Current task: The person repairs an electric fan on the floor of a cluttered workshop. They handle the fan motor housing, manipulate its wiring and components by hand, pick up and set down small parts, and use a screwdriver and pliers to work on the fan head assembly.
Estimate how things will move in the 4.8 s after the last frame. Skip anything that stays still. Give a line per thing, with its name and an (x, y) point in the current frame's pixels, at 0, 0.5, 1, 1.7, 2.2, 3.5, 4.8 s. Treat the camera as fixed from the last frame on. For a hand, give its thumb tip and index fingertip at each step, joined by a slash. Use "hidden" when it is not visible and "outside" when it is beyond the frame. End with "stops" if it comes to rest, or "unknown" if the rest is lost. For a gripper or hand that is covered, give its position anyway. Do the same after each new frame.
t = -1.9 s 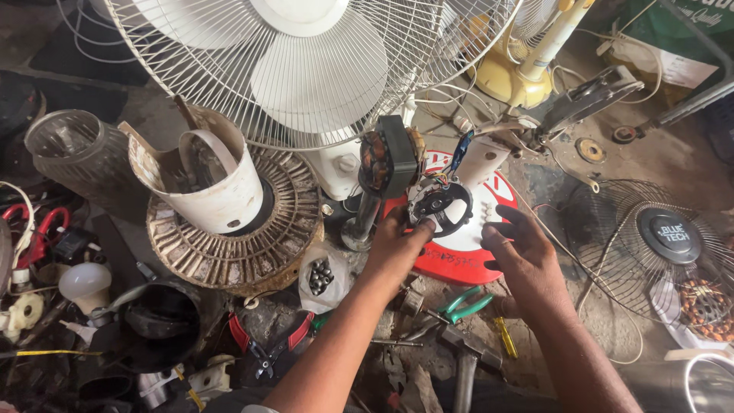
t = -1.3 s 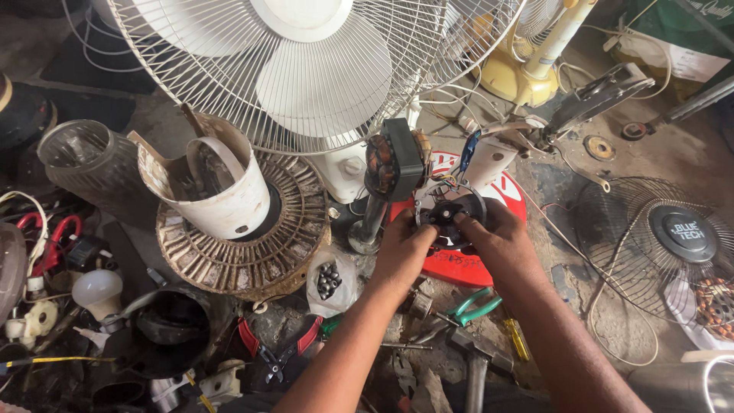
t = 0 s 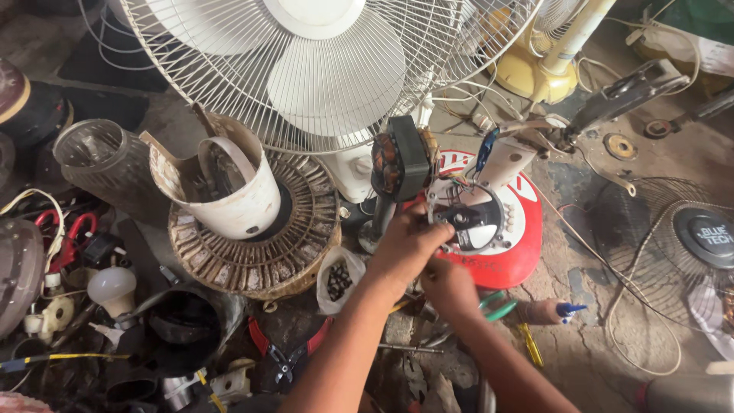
left hand: (446, 229)/(453, 212) (454, 236)/(454, 212) (457, 224)/(450, 205) (464, 224)/(458, 216) stops
right hand: (421, 271)/(422, 265) (424, 291)/(432, 277) (507, 250)/(511, 244) (479, 227)/(482, 215) stops

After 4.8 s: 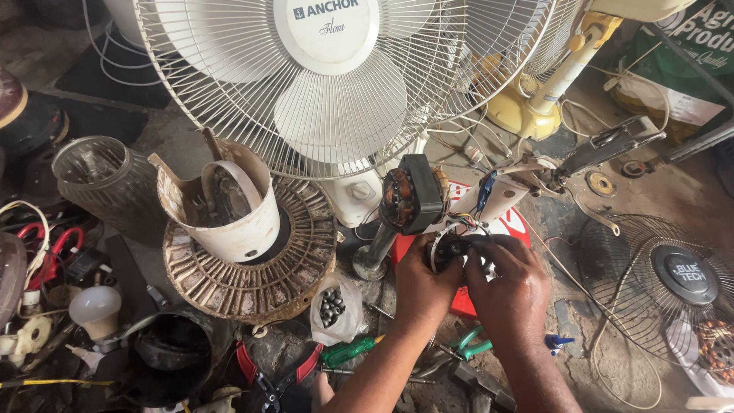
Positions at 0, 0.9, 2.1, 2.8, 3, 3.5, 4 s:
small yellow-handled screwdriver: hidden hidden (526, 356) (517, 266) stops
right hand: (472, 256)/(476, 245) (469, 249)/(476, 246) (537, 370)/(541, 362) (519, 277)/(533, 256) (521, 273)/(533, 253) (513, 268)/(534, 239) (520, 266)/(542, 222)

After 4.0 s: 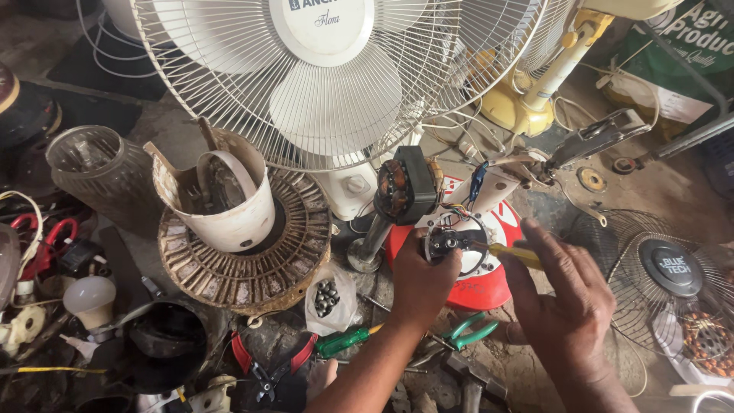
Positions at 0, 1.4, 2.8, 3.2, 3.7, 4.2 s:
small yellow-handled screwdriver: (509, 252) (502, 267) (494, 263) (494, 264) (515, 271) (503, 242)
right hand: (510, 257)/(532, 214) (493, 270)/(498, 258) (494, 271)/(500, 263) (491, 271)/(499, 264) (494, 272)/(508, 266) (480, 245)/(483, 242)

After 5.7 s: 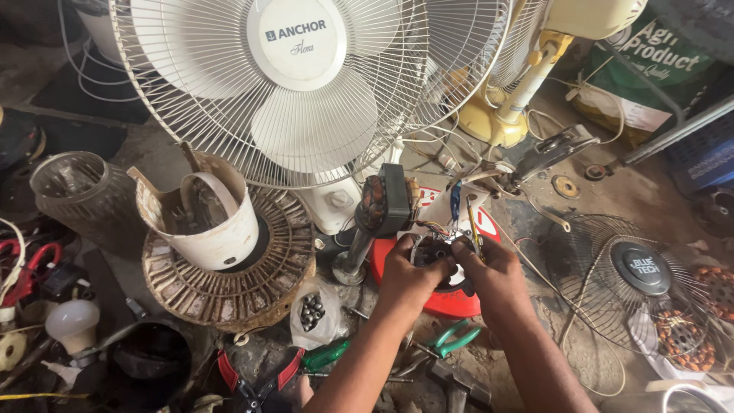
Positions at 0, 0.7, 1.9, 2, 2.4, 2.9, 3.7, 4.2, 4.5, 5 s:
small yellow-handled screwdriver: (476, 237) (525, 262) (488, 268) (485, 265) (485, 264) (486, 267) (472, 260) (462, 264) (464, 266) (477, 271)
right hand: (457, 244)/(455, 254) (536, 276)/(527, 252) (485, 279)/(475, 259) (494, 270)/(489, 273) (481, 265)/(485, 267) (483, 269)/(484, 259) (473, 266)/(484, 260) (459, 271)/(467, 266) (461, 266)/(470, 272) (467, 277)/(479, 268)

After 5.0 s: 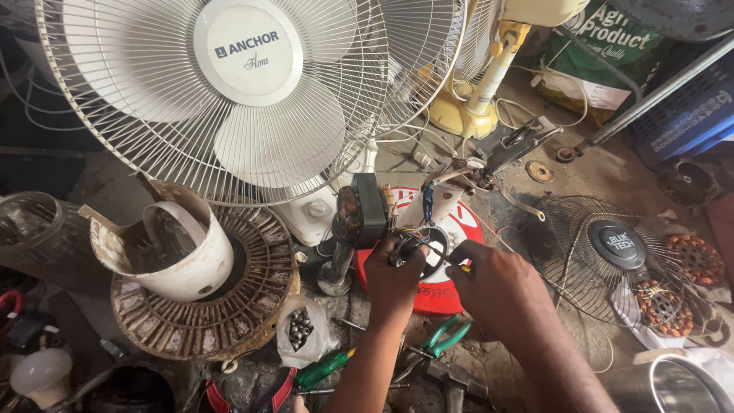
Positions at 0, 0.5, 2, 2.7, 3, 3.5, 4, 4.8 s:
small yellow-handled screwdriver: (462, 266) (446, 258) (443, 260) (445, 265) (448, 268) (443, 266) (441, 261) (442, 258)
left hand: (425, 249)/(421, 239) (409, 246)/(414, 234) (421, 248)/(417, 237) (420, 254)/(417, 235) (413, 257)/(414, 240) (411, 263)/(411, 242) (423, 259)/(414, 240) (422, 253)/(419, 235)
right hand: (452, 274)/(464, 263) (431, 254)/(436, 237) (431, 255)/(434, 242) (434, 264)/(439, 237) (437, 263)/(440, 246) (431, 263)/(432, 241) (429, 261)/(429, 240) (436, 257)/(433, 236)

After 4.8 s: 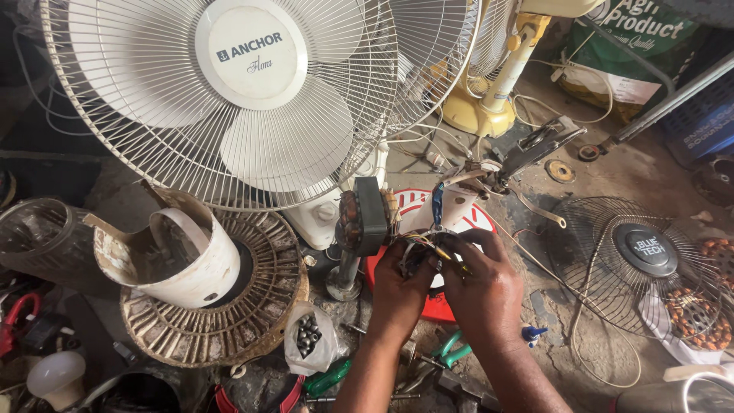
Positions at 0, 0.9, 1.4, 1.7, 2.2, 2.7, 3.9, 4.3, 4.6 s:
round metal motor end housing with black gearbox: (425, 255) (420, 256) (419, 260) (417, 260) (417, 266) (414, 273) (422, 274) stops
small yellow-handled screwdriver: (454, 264) (446, 275) (441, 275) (446, 271) (469, 264) (463, 272) (463, 265) (461, 263) (456, 262)
left hand: (434, 257)/(431, 239) (430, 264)/(423, 245) (426, 265)/(422, 249) (424, 264)/(421, 250) (416, 268)/(409, 251) (408, 277)/(402, 257) (426, 278)/(417, 262) (432, 280)/(422, 263) (433, 274)/(422, 261)
right hand: (448, 262)/(445, 241) (446, 274)/(443, 251) (442, 277)/(441, 252) (441, 271)/(446, 255) (434, 268)/(449, 260) (430, 274)/(436, 266) (440, 270)/(441, 266) (442, 270)/(442, 260) (443, 271)/(437, 264)

